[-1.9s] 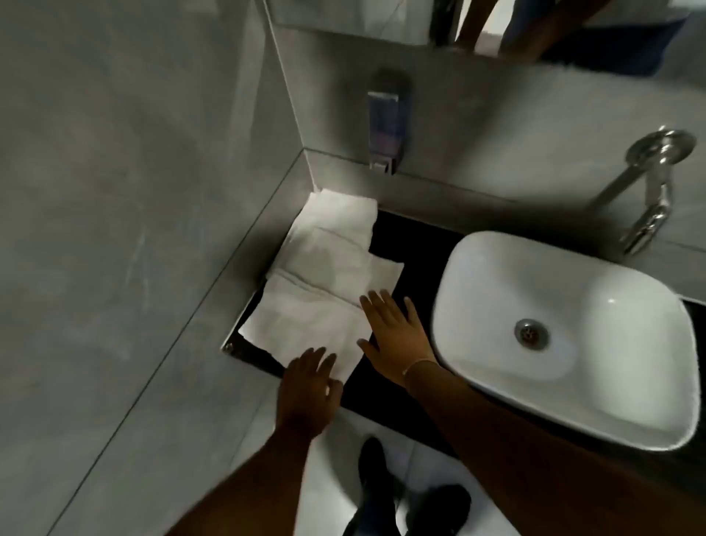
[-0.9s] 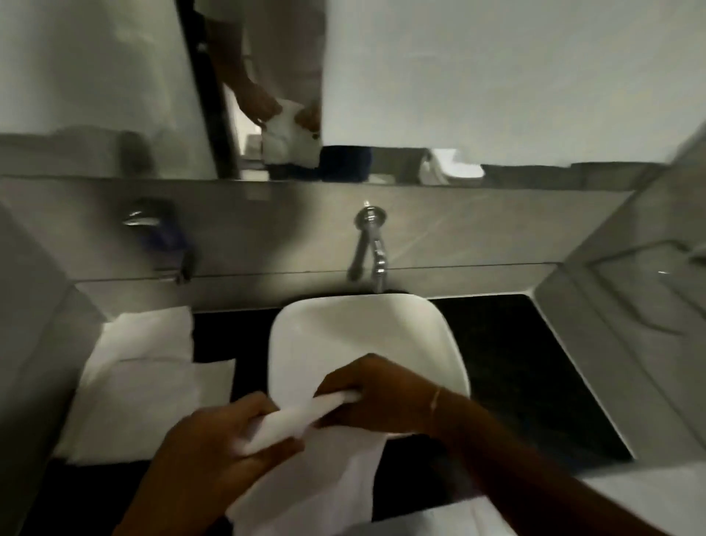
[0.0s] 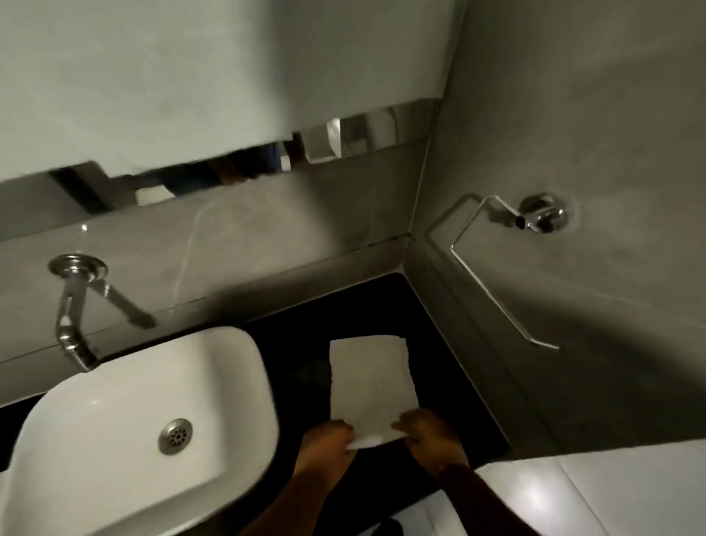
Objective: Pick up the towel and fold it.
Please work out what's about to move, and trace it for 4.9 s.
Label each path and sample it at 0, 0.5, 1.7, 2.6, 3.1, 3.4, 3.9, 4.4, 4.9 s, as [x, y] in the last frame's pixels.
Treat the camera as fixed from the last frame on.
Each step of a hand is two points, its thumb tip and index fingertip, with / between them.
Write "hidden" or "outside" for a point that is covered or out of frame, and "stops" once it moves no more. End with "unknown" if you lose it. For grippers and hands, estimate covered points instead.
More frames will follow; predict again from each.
white hand towel: [372, 389] [370, 392] [369, 361] [370, 356] [378, 367] [366, 353] [399, 317] [403, 287] [392, 299]
left hand: [360, 441]/[351, 445] [353, 448]/[355, 437] [369, 396]/[368, 372] [366, 379]/[364, 358] [368, 349]/[369, 319] [367, 371]/[367, 366] [360, 365]/[356, 346] [324, 412]/[337, 374] [169, 439]/[158, 392]
right hand: [406, 435]/[391, 420] [401, 424]/[403, 419] [391, 404]/[381, 384] [380, 366]/[372, 349] [383, 352]/[384, 345] [380, 362]/[377, 347] [398, 350]/[397, 321] [395, 312]/[402, 285] [292, 366]/[292, 342]

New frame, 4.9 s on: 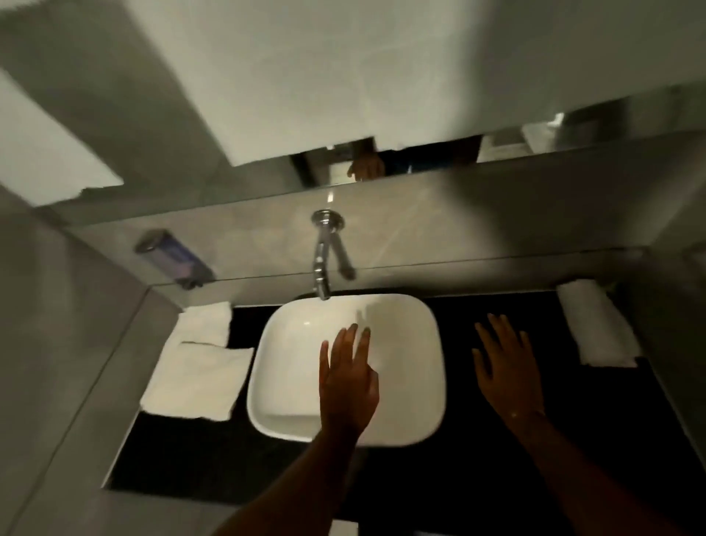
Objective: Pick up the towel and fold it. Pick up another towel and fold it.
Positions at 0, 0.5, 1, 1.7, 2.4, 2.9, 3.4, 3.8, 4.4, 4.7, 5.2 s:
white hand towel: [199, 381] [199, 381] [193, 378] [180, 415] [570, 348] [525, 419] [523, 405] [516, 398] [512, 384] [512, 381] [513, 395]
left hand: [369, 372]/[367, 332] [216, 405]/[207, 385] [201, 399]/[209, 378] [149, 364]/[156, 365] [538, 352]/[552, 341] [510, 466]/[517, 464] [531, 467]/[522, 460] [520, 433]/[520, 422] [525, 440]/[520, 419] [522, 423]/[524, 402] [531, 401]/[524, 394]
right hand: [477, 352]/[479, 329] [252, 387]/[251, 365] [252, 387]/[256, 371] [166, 385]/[178, 352] [607, 358]/[597, 337] [573, 486]/[554, 467] [547, 478]/[553, 468] [551, 441]/[546, 427] [549, 413]/[545, 405] [549, 428]/[542, 399] [540, 400]/[536, 383]

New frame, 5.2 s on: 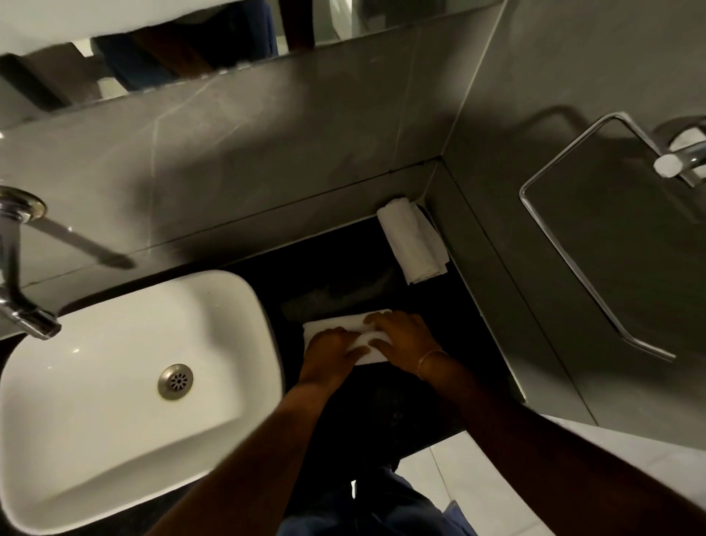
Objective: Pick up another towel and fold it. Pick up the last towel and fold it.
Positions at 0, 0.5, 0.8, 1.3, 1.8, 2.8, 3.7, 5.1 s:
white hand towel: [355, 336] [348, 336] [356, 329] [350, 341] [346, 367] [398, 239] [395, 232] hidden
left hand: [367, 344]/[362, 336] [359, 366]/[358, 349] [355, 336]/[359, 314] [339, 328]/[333, 320] [323, 343]/[329, 313] [332, 378]/[344, 330] [332, 405]/[352, 354] outside
right hand: [374, 340]/[370, 322] [374, 353]/[366, 331] [364, 350]/[367, 318] [358, 344]/[348, 321] [352, 390]/[349, 363] [401, 252]/[409, 225] [382, 274]/[378, 240] outside

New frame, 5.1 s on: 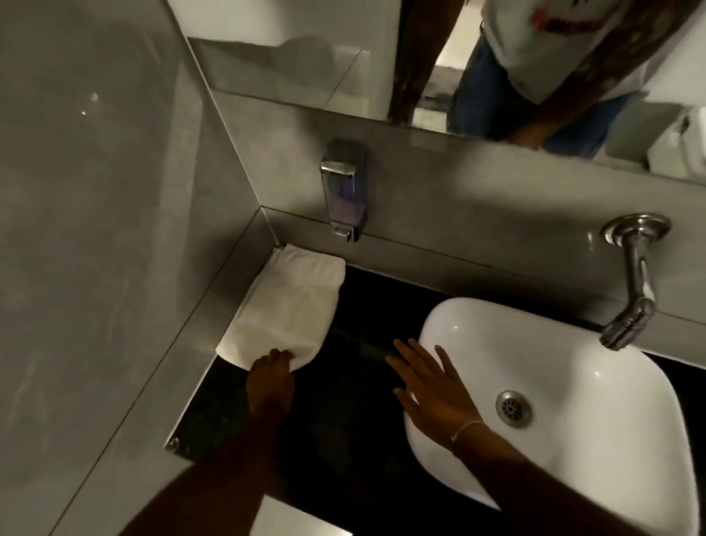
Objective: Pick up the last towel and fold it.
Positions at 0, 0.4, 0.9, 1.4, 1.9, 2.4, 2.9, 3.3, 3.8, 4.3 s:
white hand towel: [285, 307] [312, 378] outside outside outside outside outside outside outside outside
left hand: [285, 370]/[288, 356] [333, 331]/[329, 336] outside outside outside outside outside outside outside outside
right hand: [397, 387]/[390, 354] [369, 384]/[377, 311] outside outside outside outside outside outside outside outside

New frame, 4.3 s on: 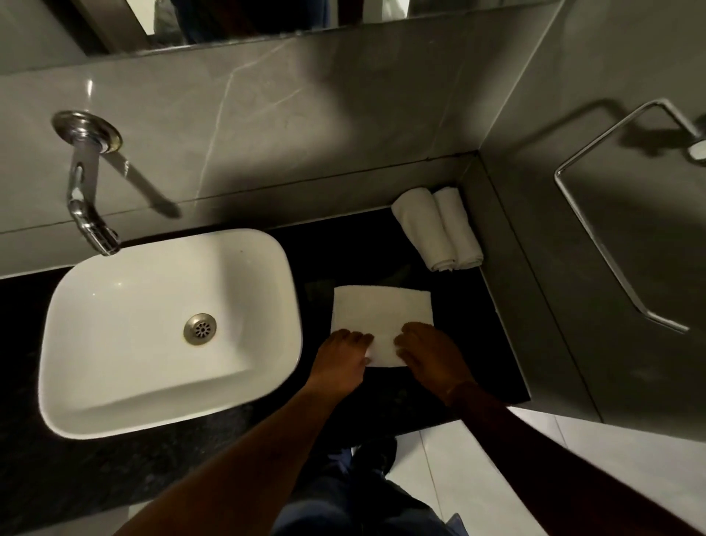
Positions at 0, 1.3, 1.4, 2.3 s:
white hand towel: [382, 324] [378, 333] [377, 325] [398, 226]
left hand: [368, 357]/[371, 336] [376, 349]/[383, 326] [372, 343]/[384, 320] [364, 311]/[374, 273]
right hand: [399, 356]/[399, 339] [391, 352]/[405, 328] [388, 348]/[402, 321] [384, 256]/[378, 224]

